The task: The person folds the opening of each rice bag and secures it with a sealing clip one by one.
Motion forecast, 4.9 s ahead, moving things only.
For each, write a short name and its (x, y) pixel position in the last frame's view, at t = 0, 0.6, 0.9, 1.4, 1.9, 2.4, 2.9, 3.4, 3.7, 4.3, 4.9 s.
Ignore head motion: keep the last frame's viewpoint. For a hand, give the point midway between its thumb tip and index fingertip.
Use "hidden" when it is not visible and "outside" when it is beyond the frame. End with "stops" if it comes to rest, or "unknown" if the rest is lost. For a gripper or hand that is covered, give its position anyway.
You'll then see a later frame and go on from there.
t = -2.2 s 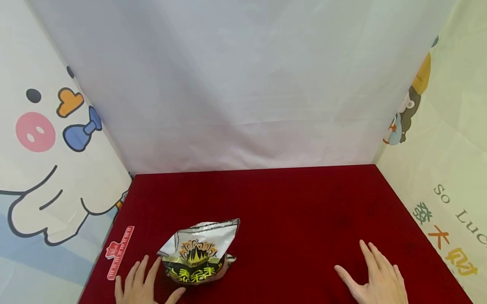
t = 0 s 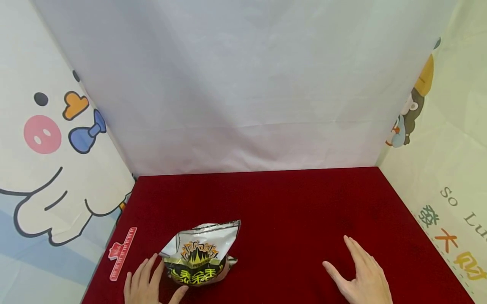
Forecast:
left hand: (178, 266) (179, 263) (178, 262) (178, 259) (174, 254) (168, 256) (173, 257) (169, 252) (168, 251) (170, 259) (171, 250)
right hand: (326, 244) (319, 242) (316, 240) (311, 239) (305, 238) unknown

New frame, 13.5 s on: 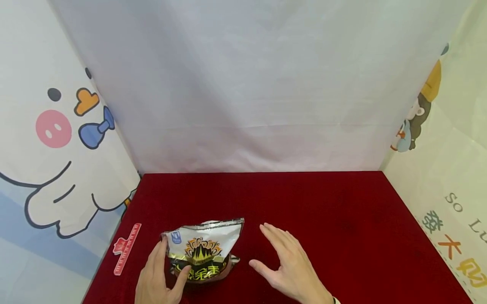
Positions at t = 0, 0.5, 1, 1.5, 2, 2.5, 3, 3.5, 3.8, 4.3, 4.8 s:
left hand: (178, 246) (180, 245) (179, 246) (177, 247) (177, 248) (175, 249) (169, 248) (168, 248) (168, 248) (171, 246) (172, 247)

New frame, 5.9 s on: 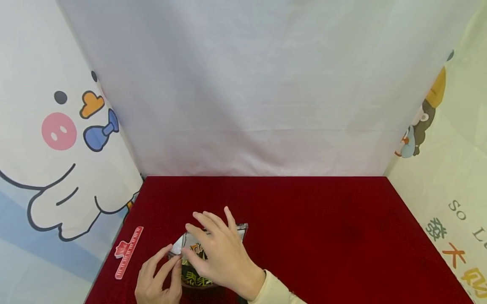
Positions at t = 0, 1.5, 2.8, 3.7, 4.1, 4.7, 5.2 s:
left hand: (181, 252) (179, 239) (184, 236) (179, 243) (175, 244) (176, 243) (186, 239)

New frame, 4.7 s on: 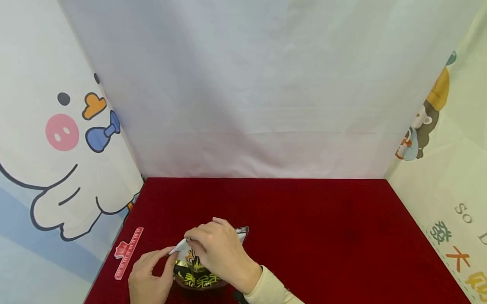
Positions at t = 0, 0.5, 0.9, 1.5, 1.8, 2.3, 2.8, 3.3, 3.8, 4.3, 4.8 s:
left hand: (176, 244) (186, 239) (188, 236) (186, 241) (186, 241) (182, 243) (178, 245) (175, 244) (178, 243) (181, 240) (187, 235)

